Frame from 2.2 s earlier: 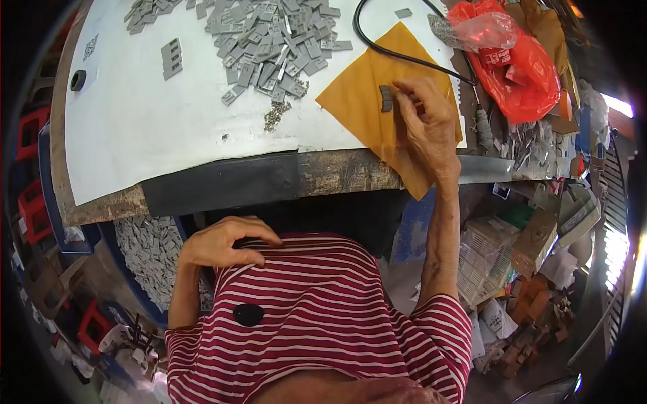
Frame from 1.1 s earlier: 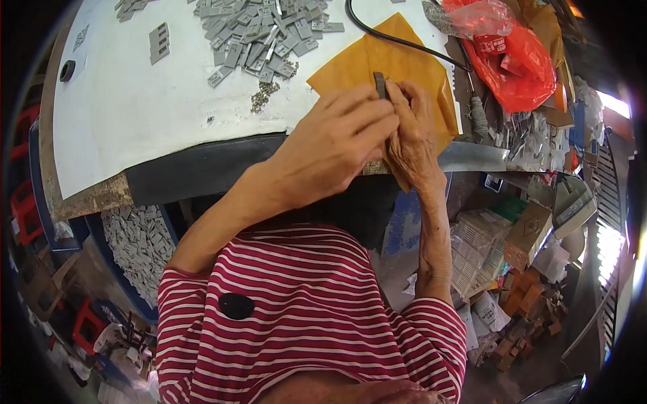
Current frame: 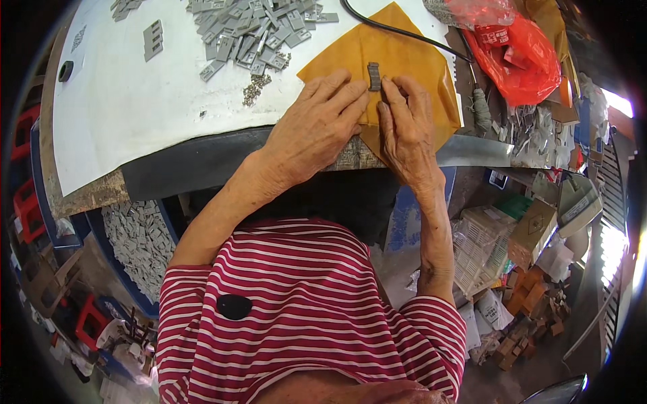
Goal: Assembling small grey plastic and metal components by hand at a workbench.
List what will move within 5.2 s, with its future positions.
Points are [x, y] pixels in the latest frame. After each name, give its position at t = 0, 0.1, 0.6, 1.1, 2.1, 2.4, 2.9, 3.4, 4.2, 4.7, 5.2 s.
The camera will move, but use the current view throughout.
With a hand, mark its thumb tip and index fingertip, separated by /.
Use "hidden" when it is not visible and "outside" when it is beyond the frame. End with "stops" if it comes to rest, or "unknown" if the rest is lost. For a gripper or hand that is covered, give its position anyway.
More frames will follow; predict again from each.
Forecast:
right hand: [385, 106]/[390, 79] [384, 108]/[390, 81] [382, 109]/[388, 82] [383, 104]/[386, 76] [378, 108]/[379, 75] [377, 107]/[379, 74] [373, 107]/[378, 76] [378, 103]/[382, 70] [390, 78]/[389, 65] [388, 75]/[383, 62] [387, 68]/[383, 58]

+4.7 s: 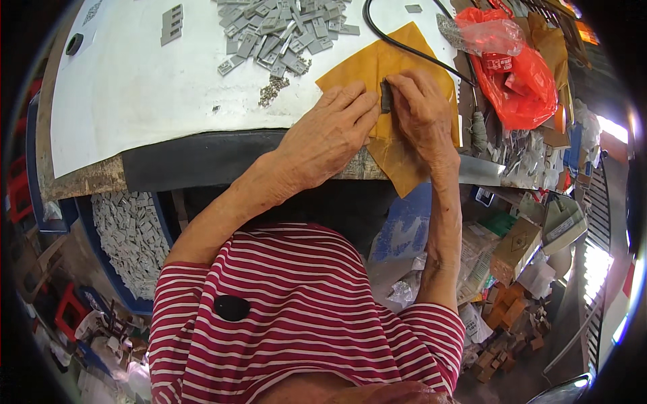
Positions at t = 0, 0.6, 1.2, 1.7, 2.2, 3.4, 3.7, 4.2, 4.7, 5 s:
small grey plastic plate: hidden hidden hidden hidden hidden hidden hidden [256, 47] [272, 84] [289, 109]
tiny metal insert: hidden hidden hidden hidden hidden hidden hidden [412, 94] [325, 100] [310, 109]

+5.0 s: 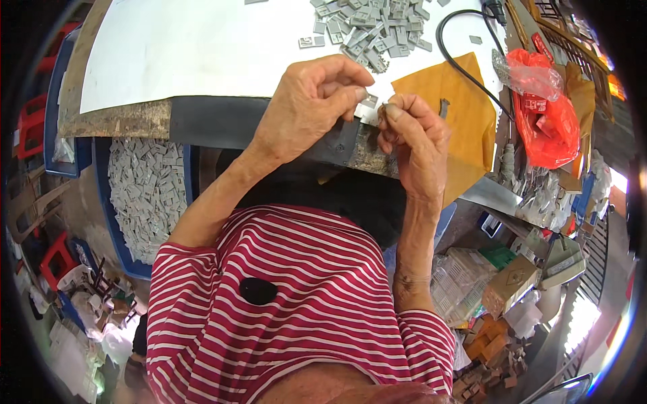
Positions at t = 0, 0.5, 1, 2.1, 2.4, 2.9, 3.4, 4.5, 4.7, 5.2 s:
small grey plastic plate: [368, 100] [365, 106] [366, 106] [300, 63] [254, 31] [250, 27] hidden [249, 27] stops
small grey plastic plate: [311, 41] [311, 41] [311, 41] [311, 41] [311, 41] [311, 41] [311, 41] [310, 44] [316, 40] [369, 93]
tiny metal insert: [385, 105] [372, 105] [371, 101] hidden hidden hidden hidden hidden hidden hidden
tiny metal insert: hidden hidden hidden hidden hidden hidden hidden hidden [457, 104] [420, 111]
left hand: [363, 90]/[369, 84] [362, 98]/[371, 92] [365, 98]/[374, 93] [297, 72]/[298, 55] [252, 35]/[251, 23] [243, 35]/[245, 20] [254, 40]/[260, 26] [306, 50]/[303, 41] [307, 47]/[304, 38] [360, 90]/[367, 82]
right hand: [394, 108]/[386, 109] [380, 110]/[377, 113] [378, 106]/[375, 105] [373, 96]/[362, 90] [402, 127]/[396, 116] [462, 114]/[463, 107] [453, 112]/[454, 104] [455, 110]/[459, 106] [459, 110]/[461, 108] [428, 117]/[421, 116]

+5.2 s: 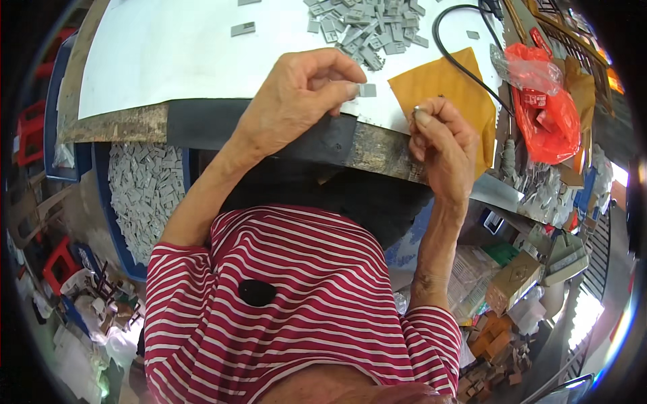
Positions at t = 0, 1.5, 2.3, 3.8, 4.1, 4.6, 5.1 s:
small grey plastic plate: [243, 29] [243, 29] [243, 29] [243, 29] [243, 29] [243, 29] [249, 14]
small grey plastic plate: [364, 91] [376, 87] [370, 99] [336, 81] [249, 54] [241, 52] [249, 23]
tiny metal insert: [417, 108] [383, 98] [377, 101] hidden hidden hidden hidden
left hand: [354, 88]/[361, 80] [368, 98]/[372, 87] [362, 94]/[370, 88] [329, 87]/[333, 68] [249, 59]/[246, 46] [237, 56]/[234, 49] [241, 26]/[237, 18]
right hand: [424, 114]/[417, 113] [387, 99]/[383, 101] [380, 104]/[382, 107] [377, 88]/[369, 89] [383, 97]/[377, 95] [389, 113]/[385, 111] [383, 125]/[379, 120]

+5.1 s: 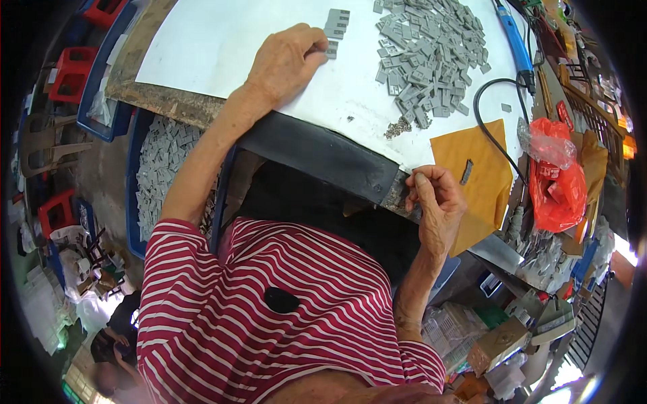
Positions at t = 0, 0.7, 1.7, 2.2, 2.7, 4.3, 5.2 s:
small grey plastic plate: hidden [399, 84] [394, 122] [397, 127] [395, 130] [404, 150] [404, 154]
left hand: [320, 56]/[319, 46] [384, 90]/[401, 80] [379, 121]/[396, 115] [384, 128]/[399, 119] [385, 129]/[399, 124] [396, 149]/[407, 133] [398, 152]/[408, 142]
right hand: [419, 176]/[417, 172] [416, 183]/[415, 179] [475, 172]/[477, 167] [477, 166]/[481, 165] [476, 167]/[480, 166] [418, 157]/[412, 160] [415, 160]/[412, 165]

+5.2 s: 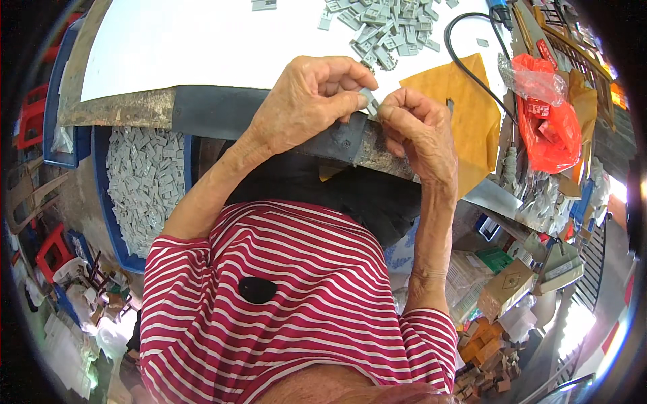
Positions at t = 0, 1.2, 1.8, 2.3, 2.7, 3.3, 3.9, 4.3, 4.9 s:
small grey plastic plate: [369, 101] [369, 87] [360, 83] [267, 39] [251, 33] [260, 26] hidden hidden [265, 15]
small grey plastic plate: [325, 20] [325, 20] [325, 20] [325, 20] [325, 20] [325, 20] [325, 20] [326, 22] [319, 44]
tiny metal insert: [377, 109] [377, 90] hidden hidden hidden hidden hidden hidden hidden
left hand: [361, 100]/[372, 87] [361, 89]/[365, 76] [351, 94]/[352, 71] [268, 46]/[266, 32] [249, 38]/[247, 24] [257, 29]/[256, 20] [298, 20]/[294, 11] [319, 25]/[314, 14] [310, 49]/[304, 41]
right hand: [384, 107]/[381, 112] [393, 85]/[381, 89] [381, 77]/[373, 82] [380, 77]/[369, 77] [385, 95]/[377, 95] [408, 118]/[401, 115] unknown

